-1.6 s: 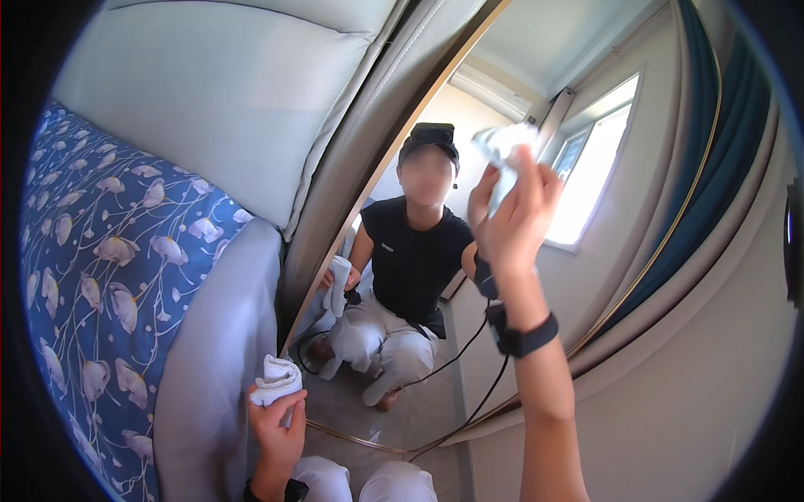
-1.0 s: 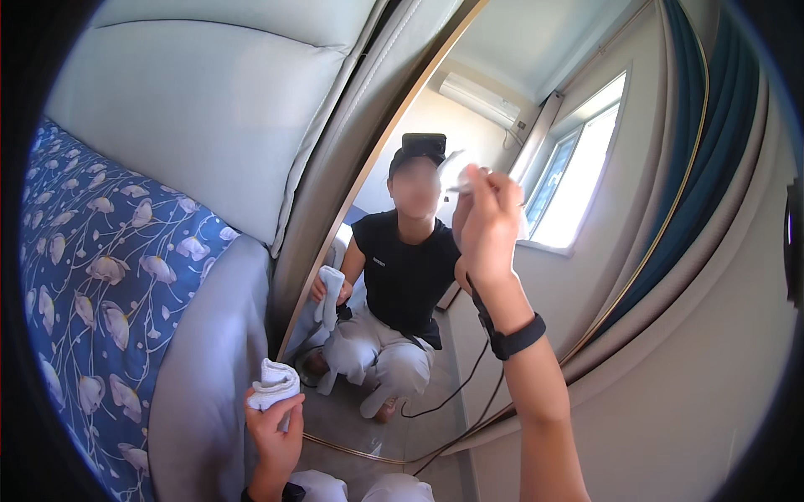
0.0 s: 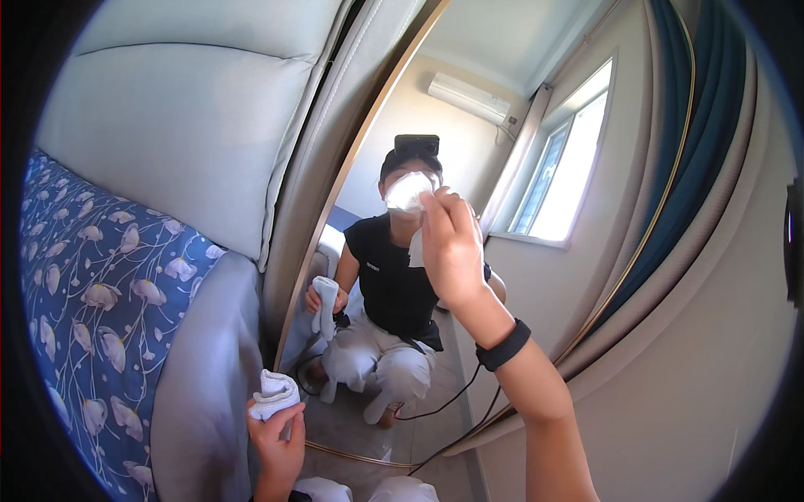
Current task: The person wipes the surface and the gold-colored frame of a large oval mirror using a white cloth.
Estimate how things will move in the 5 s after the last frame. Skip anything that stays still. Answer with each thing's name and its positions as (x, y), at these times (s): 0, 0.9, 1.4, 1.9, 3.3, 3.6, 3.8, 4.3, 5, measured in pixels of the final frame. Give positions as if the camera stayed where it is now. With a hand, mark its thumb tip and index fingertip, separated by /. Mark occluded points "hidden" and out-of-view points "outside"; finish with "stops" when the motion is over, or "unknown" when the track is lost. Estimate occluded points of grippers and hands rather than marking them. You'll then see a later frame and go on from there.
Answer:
thin crumpled white wipe: (411, 192) (526, 164) (357, 209) (342, 356) (375, 228) (405, 197) (413, 196) (427, 194) (528, 166)
right hand: (426, 229)/(421, 208) (519, 189)/(524, 169) (378, 244)/(375, 208) (348, 370)/(334, 346) (399, 248)/(398, 219) (424, 231)/(420, 203) (427, 230)/(426, 198) (440, 228)/(440, 199) (518, 195)/(534, 166)

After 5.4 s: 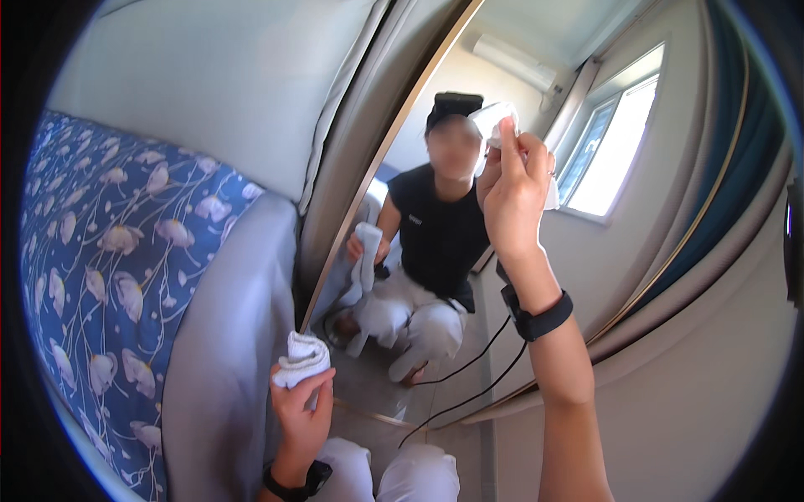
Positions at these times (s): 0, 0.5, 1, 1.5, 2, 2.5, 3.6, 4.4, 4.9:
folded white towel: (303, 359) (296, 371) (298, 385) (308, 388) (299, 394) stops
thin crumpled white wipe: (502, 127) (393, 247) (377, 352) (513, 244) (380, 353) (417, 296) (445, 283) (447, 288) (453, 285)
left hand: (327, 384)/(331, 375) (323, 392)/(326, 382) (324, 406)/(327, 397) (333, 411)/(336, 402) (327, 415)/(329, 407) stops
right hand: (504, 160)/(508, 122) (407, 280)/(397, 246) (381, 369)/(368, 348) (513, 277)/(517, 246) (386, 365)/(375, 347) (429, 323)/(424, 297) (450, 315)/(452, 286) (460, 316)/(456, 288) (469, 319)/(466, 290)

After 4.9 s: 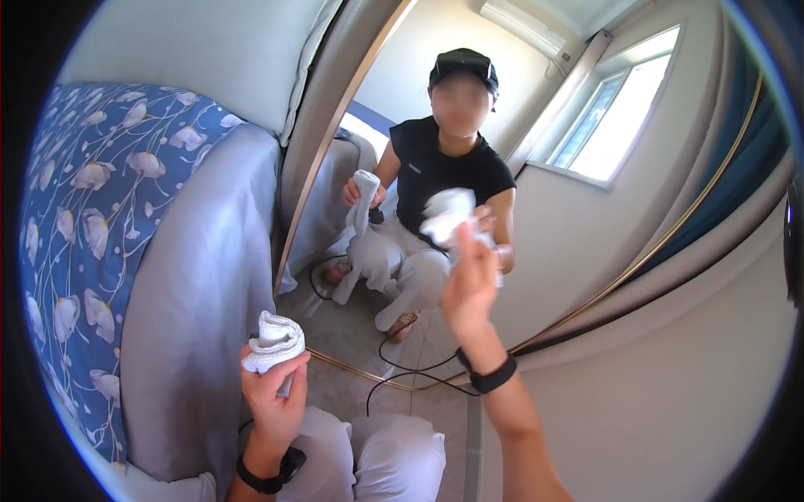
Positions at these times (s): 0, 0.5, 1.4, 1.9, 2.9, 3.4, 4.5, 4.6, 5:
folded white towel: (275, 343) (270, 338) (237, 344) (225, 353) (225, 359) (248, 344) (270, 330) (280, 327) (273, 331)
thin crumpled white wipe: (450, 222) (412, 201) (420, 271) (327, 197) (402, 357) (505, 369) (395, 437) (405, 441) (413, 438)
left hand: (300, 367)/(305, 358) (295, 362)/(299, 352) (265, 367)/(267, 357) (255, 375)/(255, 364) (240, 376)/(241, 364) (255, 361)/(257, 348) (274, 340)/(275, 321) (280, 339)/(282, 321) (277, 346)/(278, 328)
right hand: (467, 263)/(464, 227) (428, 233)/(416, 202) (432, 298)/(416, 276) (331, 230)/(321, 196) (394, 380)/(398, 377) (498, 385)/(497, 376) (402, 437)/(398, 431) (404, 441)/(400, 433) (407, 440)/(413, 431)

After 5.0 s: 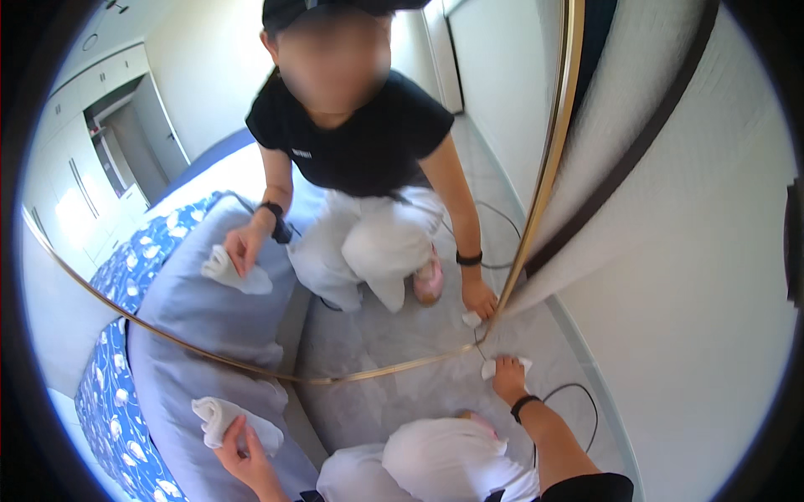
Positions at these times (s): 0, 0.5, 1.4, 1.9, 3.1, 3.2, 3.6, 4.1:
thin crumpled white wipe: (502, 366) (465, 347) (445, 332) (273, 128) (363, 323) (445, 330) outside (311, 315)
left hand: (244, 429)/(235, 418) (252, 418)/(242, 409) (253, 422)/(244, 413) (253, 428)/(245, 419) (259, 438)/(250, 429) (260, 438)/(251, 430) (261, 438)/(252, 430) (261, 443)/(251, 437)
right hand: (498, 373)/(498, 360) (480, 354)/(469, 341) (467, 334)/(451, 329) (370, 152)/(318, 113) (385, 339)/(359, 332) (439, 347)/(422, 340) (351, 51)/outside (344, 333)/(308, 324)

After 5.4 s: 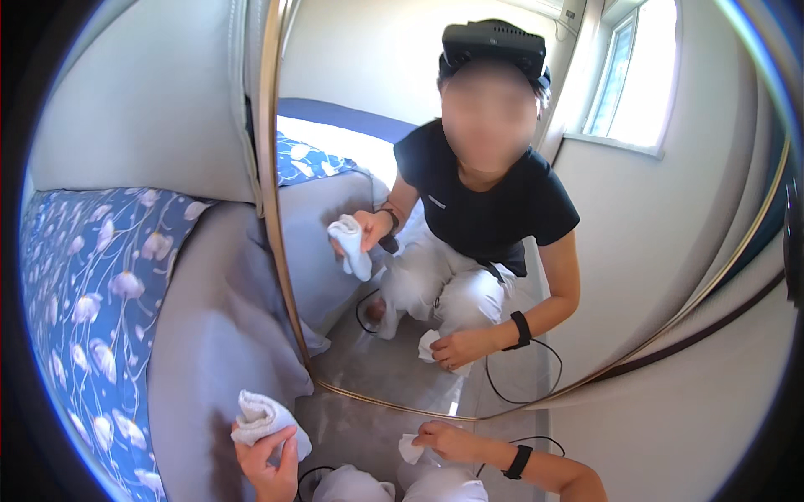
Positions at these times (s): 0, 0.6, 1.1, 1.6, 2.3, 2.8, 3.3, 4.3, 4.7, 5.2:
folded white towel: (268, 420) (289, 479) hidden hidden hidden hidden hidden hidden hidden hidden
thin crumpled white wipe: (412, 447) (445, 496) outside hidden hidden hidden hidden hidden hidden hidden
left hand: (288, 441)/(285, 431) (312, 500)/(308, 491) unknown
right hand: (432, 448)/(417, 443) (469, 501)/(453, 493) outside unknown

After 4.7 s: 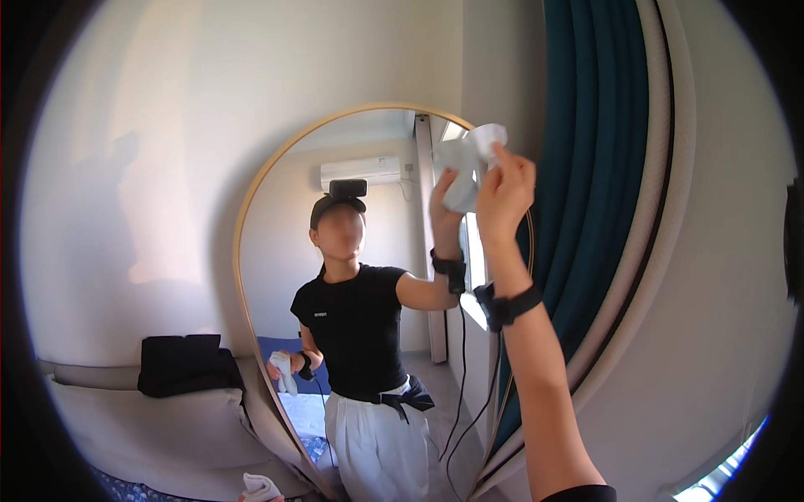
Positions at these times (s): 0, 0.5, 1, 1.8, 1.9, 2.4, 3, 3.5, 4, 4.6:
folded white towel: (260, 488) (256, 494) (273, 486) outside outside outside outside (317, 496) (310, 486) (338, 478)
thin crumpled white wipe: (486, 142) (394, 141) (327, 380) (447, 229) (421, 201) (470, 300) (463, 446) (408, 279) (487, 471) (460, 436)
left hand: outside/(275, 499) outside outside/(285, 499) outside outside outside outside outside outside/(330, 497) (356, 495)/(357, 488)
right hand: (496, 173)/(493, 149) (402, 176)/(397, 149) (335, 410)/(335, 404) (459, 246)/(455, 236) (441, 211)/(436, 202) (480, 308)/(468, 304) (467, 444)/(460, 444) (427, 296)/(412, 287) (483, 467)/(479, 465) (467, 437)/(465, 435)

